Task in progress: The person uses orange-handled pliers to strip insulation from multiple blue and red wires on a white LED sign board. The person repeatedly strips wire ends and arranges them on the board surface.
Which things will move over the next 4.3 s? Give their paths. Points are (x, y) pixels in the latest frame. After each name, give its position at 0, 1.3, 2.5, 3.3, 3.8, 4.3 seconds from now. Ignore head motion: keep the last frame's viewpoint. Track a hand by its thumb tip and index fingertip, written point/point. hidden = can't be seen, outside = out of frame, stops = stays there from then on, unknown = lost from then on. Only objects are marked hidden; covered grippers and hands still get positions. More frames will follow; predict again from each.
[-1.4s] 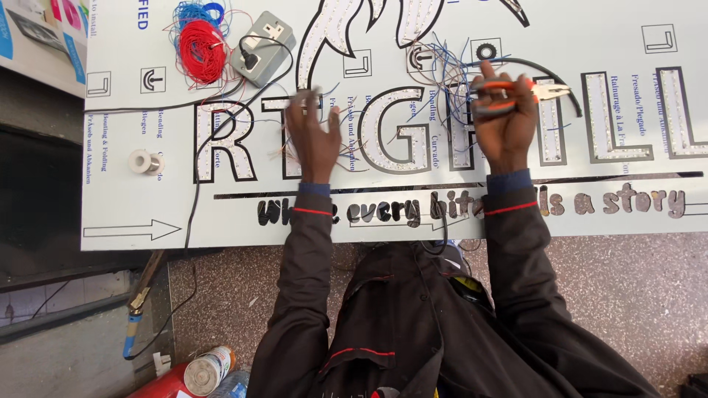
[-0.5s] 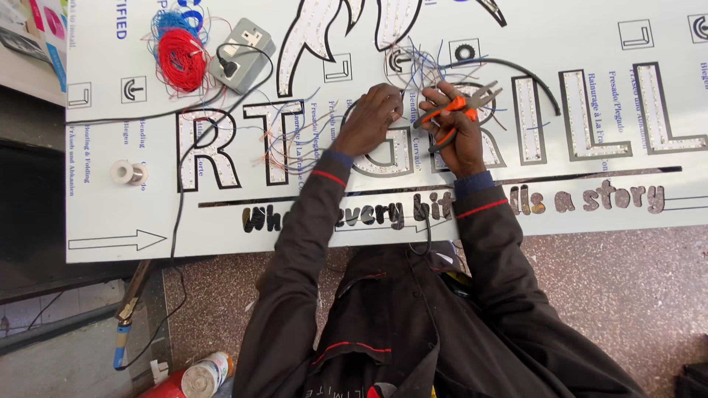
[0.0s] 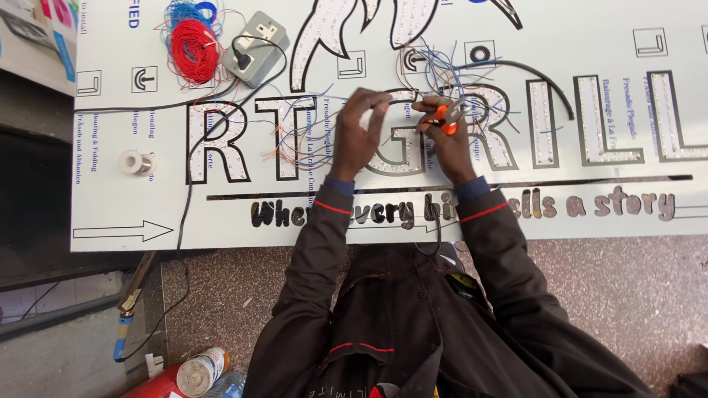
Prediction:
orange-handled pliers: (447, 116) (408, 137) (402, 130) (420, 124) (397, 124) (396, 119)
short thin wire piece: (396, 103) (380, 144) (371, 107) (318, 97) (370, 133) (365, 132)
left hand: (383, 100)/(393, 95) (398, 139)/(402, 136) (375, 114)/(386, 113) (308, 107)/(320, 109) (351, 122)/(363, 128) (356, 129)/(363, 137)
right hand: (422, 126)/(423, 99) (397, 122)/(404, 120) (381, 137)/(385, 125) (402, 119)/(397, 116) (379, 144)/(374, 115) (371, 128)/(375, 118)

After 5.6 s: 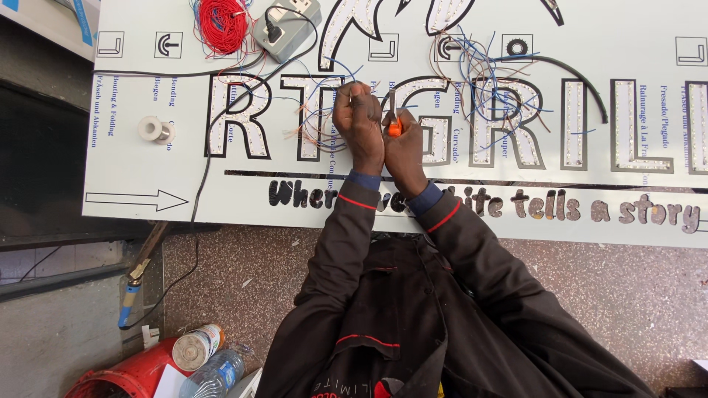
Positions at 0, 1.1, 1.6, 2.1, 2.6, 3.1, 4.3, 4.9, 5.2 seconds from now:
orange-handled pliers: (394, 122) (462, 99) (515, 86) (498, 87) (461, 106) (456, 115) (447, 118) (422, 114) (415, 112)
short thin wire piece: hidden hidden hidden (440, 56) (431, 100) (430, 123) (422, 120) (372, 90) (389, 63)
left hand: (356, 85)/(369, 89) (340, 107)/(333, 96) (418, 67)/(417, 61) (426, 43)/(427, 43) (426, 99)/(430, 98) (442, 117)/(442, 115) (441, 120)/(440, 116) (413, 84)/(420, 85) (398, 71)/(407, 86)
right hand: (383, 132)/(382, 126) (450, 90)/(439, 82) (485, 94)/(515, 44) (469, 94)/(477, 67) (438, 110)/(442, 81) (450, 97)/(454, 93) (435, 106)/(451, 111) (403, 128)/(407, 119) (399, 121)/(404, 125)

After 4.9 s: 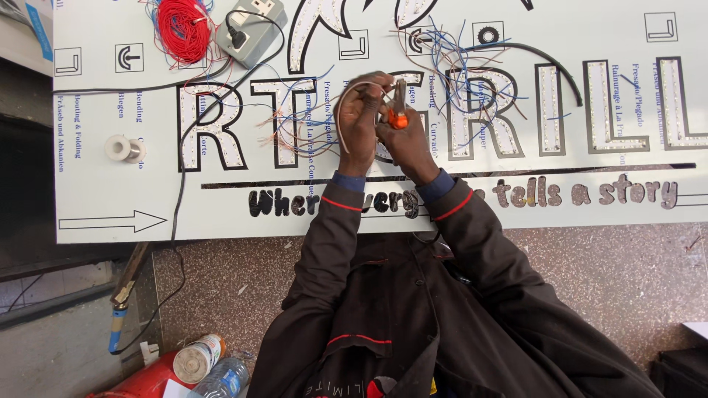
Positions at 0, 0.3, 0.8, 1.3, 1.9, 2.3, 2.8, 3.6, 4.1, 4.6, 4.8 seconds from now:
orange-handled pliers: (398, 113) (390, 112) (402, 135) (417, 109) (412, 125) (411, 126) (405, 120) (401, 135) (478, 96) (483, 93) (483, 92)
short thin wire piece: (344, 94) (356, 67) (327, 77) (389, 127) (383, 139) (379, 127) (377, 100) (306, 93) (309, 110) hidden hidden
left hand: (382, 87)/(390, 87) (367, 74)/(377, 89) (328, 76)/(343, 88) (387, 115)/(392, 118) (376, 137)/(372, 149) (371, 126)/(372, 135) (381, 108)/(390, 94) (313, 108)/(328, 105) (302, 104)/(305, 97) (393, 45)/(390, 38) (403, 21)/(392, 30)
right hand: (380, 129)/(383, 119) (375, 123)/(380, 126) (386, 124)/(398, 135) (406, 136)/(401, 104) (391, 150)/(388, 132) (387, 148)/(396, 145) (385, 144)/(387, 129) (377, 140)/(390, 136) (446, 104)/(454, 92) (457, 110)/(462, 72) (457, 108)/(462, 76)

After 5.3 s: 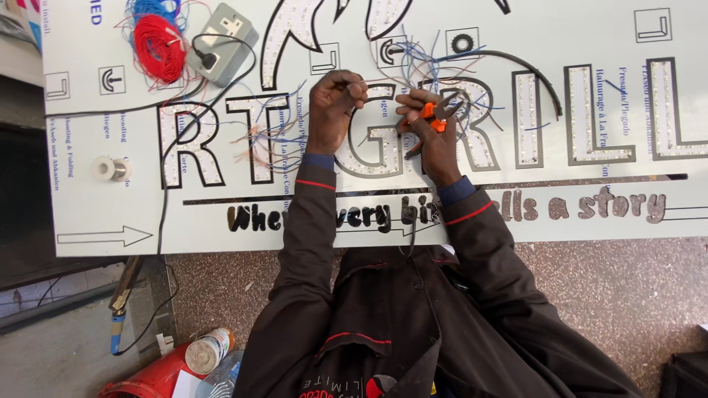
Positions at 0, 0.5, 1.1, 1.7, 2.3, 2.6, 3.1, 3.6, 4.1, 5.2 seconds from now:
orange-handled pliers: (433, 117) (412, 128) (365, 138) (358, 147) (366, 141) (362, 141) (376, 142) (375, 139) (371, 139) (367, 135)
short thin wire piece: (361, 102) (271, 117) (330, 147) (330, 160) (331, 149) (310, 121) (264, 101) (346, 150) (343, 156) (327, 121)
left hand: (362, 87)/(354, 90) (277, 115)/(272, 113) (340, 147)/(345, 144) (340, 154)/(346, 152) (344, 153)/(349, 153) (313, 130)/(327, 121) (267, 118)/(281, 118) (331, 147)/(337, 151) (337, 159)/(337, 171) (332, 138)/(343, 128)
right hand: (410, 113)/(411, 95) (382, 140)/(385, 113) (356, 130)/(350, 119) (332, 147)/(355, 134) (353, 133)/(364, 137) (344, 151)/(344, 143) (361, 131)/(365, 136) (362, 155)/(358, 136) (359, 157)/(352, 145) (345, 154)/(350, 148)

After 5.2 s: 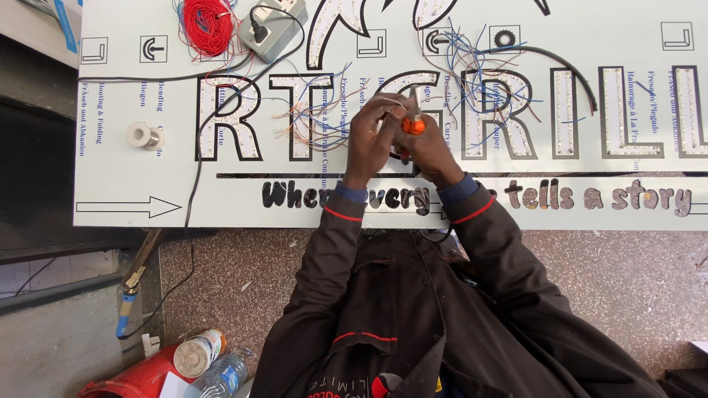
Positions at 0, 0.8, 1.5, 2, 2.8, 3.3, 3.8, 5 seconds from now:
orange-handled pliers: (414, 119) (410, 129) (500, 83) (511, 81) (429, 123) (421, 135) (415, 126) (440, 113)
short thin wire piece: (385, 98) (311, 93) hidden hidden hidden hidden hidden hidden
short thin wire piece: hidden hidden hidden (417, 35) (398, 136) (390, 149) (386, 125) (404, 111)
left hand: (401, 107)/(411, 100) (321, 96)/(329, 91) (408, 46)/(398, 42) (409, 34)/(413, 32) (415, 124)/(422, 119) (408, 139)/(416, 136) (404, 124)/(406, 126) (389, 97)/(399, 97)
right hand: (390, 137)/(394, 132) (389, 128)/(401, 124) (488, 75)/(487, 58) (484, 97)/(495, 56) (402, 118)/(421, 103) (408, 110)/(418, 116) (403, 124)/(411, 121) (422, 132)/(422, 101)

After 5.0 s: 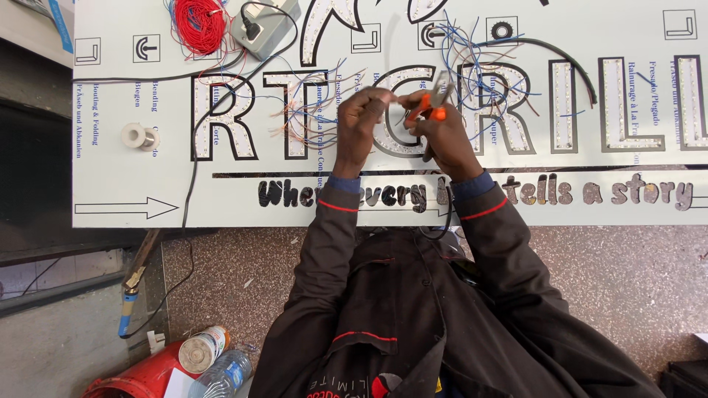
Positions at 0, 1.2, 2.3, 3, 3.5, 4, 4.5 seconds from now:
orange-handled pliers: (433, 106) (432, 106) (421, 109) (525, 76) (523, 66) (474, 84) (406, 107)
short thin wire piece: (395, 105) (405, 118) (320, 82) hidden hidden hidden hidden
short thin wire piece: hidden hidden hidden hidden (452, 39) (413, 60) (380, 118)
left hand: (379, 92)/(389, 92) (389, 117)/(390, 130) (308, 86)/(316, 81) (442, 57)/(441, 51) (430, 44)/(436, 41) (402, 59)/(410, 61) (392, 118)/(395, 113)
right hand: (415, 126)/(414, 94) (406, 121)/(413, 119) (398, 110)/(412, 103) (498, 79)/(516, 41) (492, 77)/(513, 36) (453, 100)/(453, 70) (395, 97)/(402, 90)

